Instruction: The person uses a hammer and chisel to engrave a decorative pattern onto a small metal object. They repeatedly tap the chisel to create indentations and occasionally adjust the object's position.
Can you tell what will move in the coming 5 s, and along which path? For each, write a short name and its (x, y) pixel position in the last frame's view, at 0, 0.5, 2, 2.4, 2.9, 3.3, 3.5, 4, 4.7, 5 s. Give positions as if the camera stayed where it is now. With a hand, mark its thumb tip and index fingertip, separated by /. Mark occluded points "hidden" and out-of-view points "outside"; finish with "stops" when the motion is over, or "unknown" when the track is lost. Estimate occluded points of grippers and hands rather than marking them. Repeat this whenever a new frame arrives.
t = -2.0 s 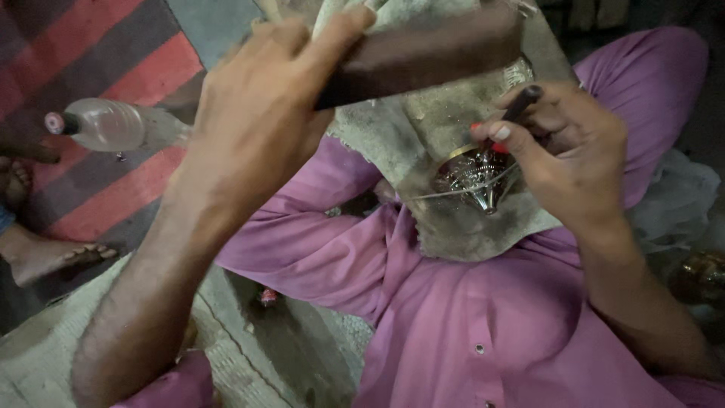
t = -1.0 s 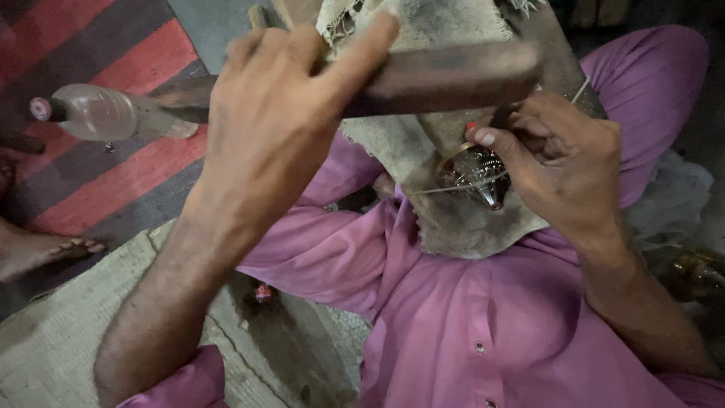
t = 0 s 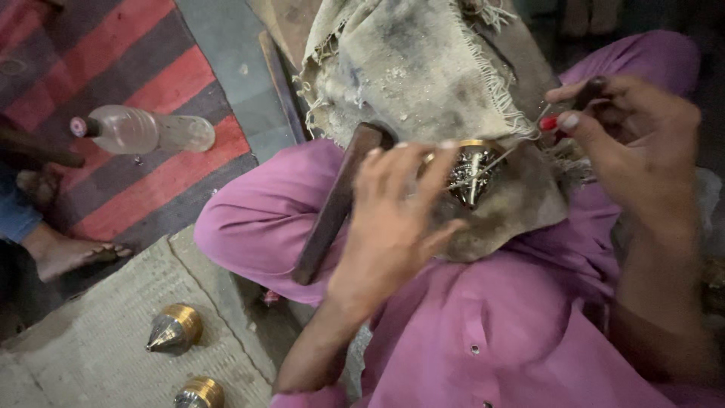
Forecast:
dark wooden mallet bar: (338, 204) (338, 204) (338, 204) (338, 204) (338, 204) (344, 200) (338, 197) (373, 84) (386, 62) (369, 64)
small dark steel chisel: (575, 107) (551, 132) (587, 117) (567, 126) (534, 132) (501, 125) (497, 126) (493, 124) (489, 126) (497, 126)
left hand: (452, 225)/(442, 150) (477, 212)/(457, 126) (481, 217)/(438, 161) (482, 215)/(425, 153) (471, 218)/(419, 162) (368, 213)/(340, 179) (362, 216)/(345, 191) (355, 131)/(374, 38) (346, 74)/(392, 14) (337, 111)/(367, 13)
right hand: (570, 117)/(571, 94) (547, 144)/(540, 121) (572, 115)/(591, 103) (550, 122)/(565, 107) (526, 126)/(537, 111) (487, 123)/(492, 105) (487, 125)/(493, 109) (479, 128)/(491, 112) (478, 132)/(482, 109) (488, 129)/(490, 108)

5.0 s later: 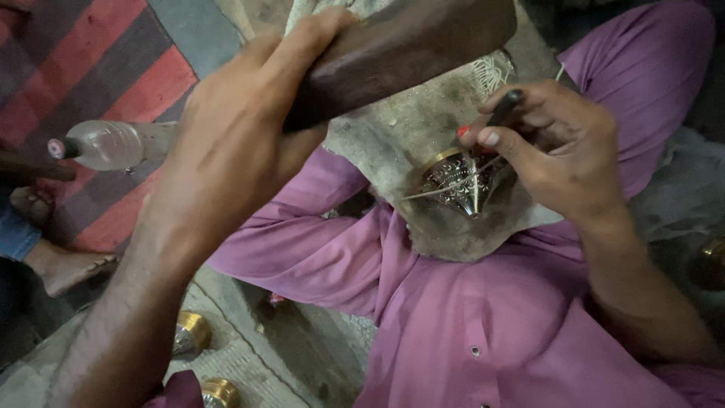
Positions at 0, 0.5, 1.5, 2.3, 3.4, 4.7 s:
dark wooden mallet bar: (346, 77) (368, 85) (322, 79) (383, 78) (301, 163) (343, 219)
small dark steel chisel: (494, 125) (486, 132) (485, 123) (486, 135) (552, 98) (573, 101)
left hand: (318, 125)/(339, 18) (336, 124)/(355, 16) (312, 79)/(360, 14) (353, 124)/(366, 16) (324, 186)/(298, 129) (505, 194)/(426, 141)
right hand: (484, 127)/(486, 105) (481, 135)/(481, 111) (478, 134)/(475, 111) (484, 139)/(481, 120) (546, 99)/(548, 83) (582, 105)/(575, 88)

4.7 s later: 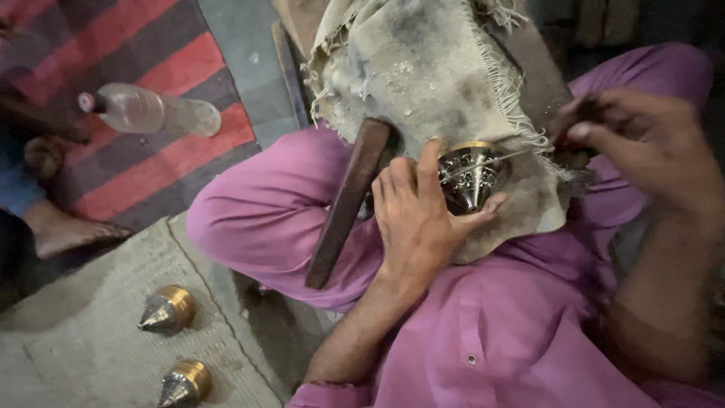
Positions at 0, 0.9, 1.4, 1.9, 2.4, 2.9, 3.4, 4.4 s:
dark wooden mallet bar: (347, 202) (337, 191) (330, 154) (328, 130) (338, 109) (330, 121) (323, 97) (329, 106)
small dark steel chisel: (574, 125) (458, 142) (455, 140) (457, 140) (452, 139) (472, 128) (469, 132) (484, 126)
left hand: (502, 199)/(435, 136) (363, 204)/(343, 178) (342, 179)/(323, 117) (332, 141)/(338, 77) (307, 122)/(339, 69) (328, 155)/(324, 82) (334, 129)/(318, 44) (318, 136)/(327, 57)
right hand: (582, 130)/(577, 113) (455, 152)/(446, 130) (449, 149)/(449, 127) (451, 152)/(455, 129) (446, 149)/(450, 127) (466, 135)/(469, 109) (460, 139)/(466, 115) (480, 134)/(482, 111)

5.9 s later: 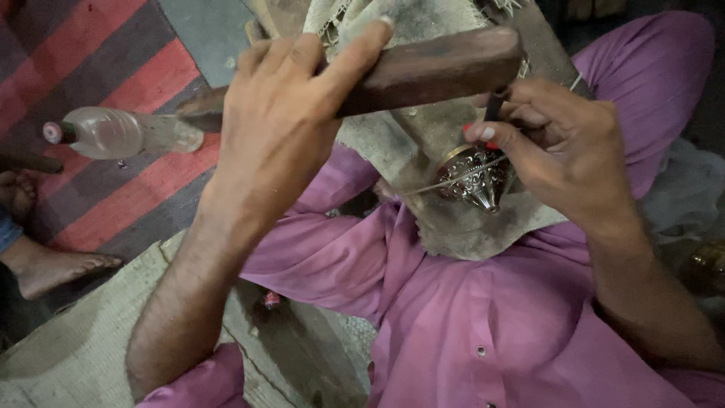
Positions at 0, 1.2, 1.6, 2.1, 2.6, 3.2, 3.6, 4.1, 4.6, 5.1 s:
dark wooden mallet bar: (353, 85) (363, 89) (346, 104) (353, 197) (352, 209) (352, 209) (352, 209) (352, 209) (352, 209) (345, 200)
small dark steel chisel: (491, 116) (487, 121) (489, 120) (612, 84) (571, 108) (582, 110) (581, 107) (592, 96) (510, 120) (469, 125)
left hand: (329, 106)/(371, 32) (343, 116)/(384, 22) (324, 136)/(358, 54) (375, 207)/(332, 150) (482, 214)/(502, 140) (499, 197)/(445, 143) (501, 198)/(450, 143) (512, 197)/(439, 134) (413, 210)/(360, 167) (373, 221)/(345, 193)
right hand: (482, 124)/(484, 102) (479, 134)/(479, 120) (486, 132)/(481, 114) (600, 90)/(606, 76) (567, 124)/(558, 100) (583, 125)/(567, 101) (581, 122)/(568, 98) (592, 107)/(585, 92) (498, 136)/(495, 106) (463, 135)/(459, 107)

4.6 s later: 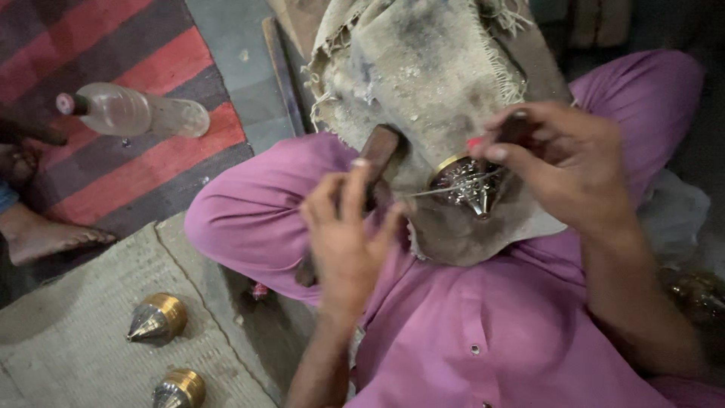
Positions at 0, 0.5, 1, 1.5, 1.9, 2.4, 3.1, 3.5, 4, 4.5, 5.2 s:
dark wooden mallet bar: (346, 204) (343, 197) (344, 133) (341, 127) (327, 220) (386, 300) (386, 300) (386, 300) (386, 300) (386, 300) hidden
small dark steel chisel: (504, 136) (465, 137) (463, 135) (459, 134) (604, 58) (585, 26) outside outside outside (500, 176) (449, 140)
gray rectangular sharpening stone: hidden hidden hidden hidden hidden hidden hidden (124, 260) (436, 56) (426, 70) (426, 70)
left hand: (406, 213)/(360, 167) (367, 220)/(343, 191) (340, 165)/(341, 91) (327, 154)/(337, 89) (347, 243)/(329, 188) (262, 278)/(251, 268) (283, 208)/(242, 189) (150, 247)/(33, 263) (451, 104)/(419, 15) (497, 213)/(483, 184) (440, 155)/(446, 130)
right hand: (492, 150)/(491, 121) (459, 146)/(458, 119) (462, 147)/(458, 128) (455, 145)/(450, 123) (580, 61)/(595, 50) outside outside outside outside (511, 183)/(501, 169) (479, 119)/(474, 103)

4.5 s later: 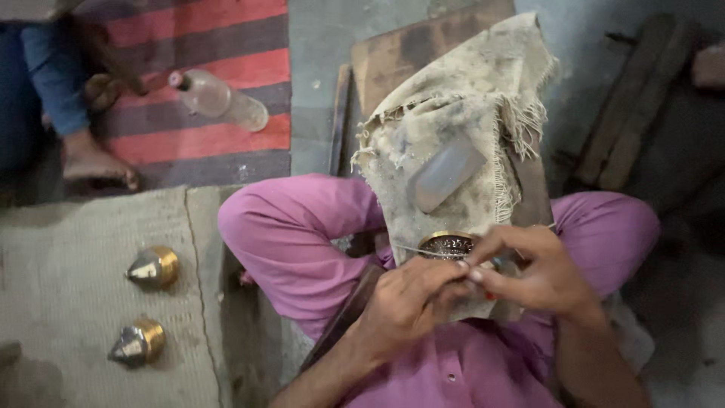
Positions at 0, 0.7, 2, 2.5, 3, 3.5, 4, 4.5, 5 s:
small dark steel chisel: (476, 266) (448, 225) (410, 213) (424, 184) (426, 186) (407, 223) (427, 183) (432, 172) (410, 211)
left hand: (463, 293)/(459, 269) (437, 234)/(448, 217) (411, 225)/(427, 187) (418, 215)/(437, 177) (427, 210)/(440, 175) (412, 225)/(428, 190) (423, 204)/(441, 171) (425, 201)/(445, 170) (415, 215)/(429, 182)
right hand: (485, 274)/(481, 261) (476, 218)/(476, 206) (485, 170)/(486, 154) (484, 172)/(484, 156) (489, 170)/(489, 154) stops

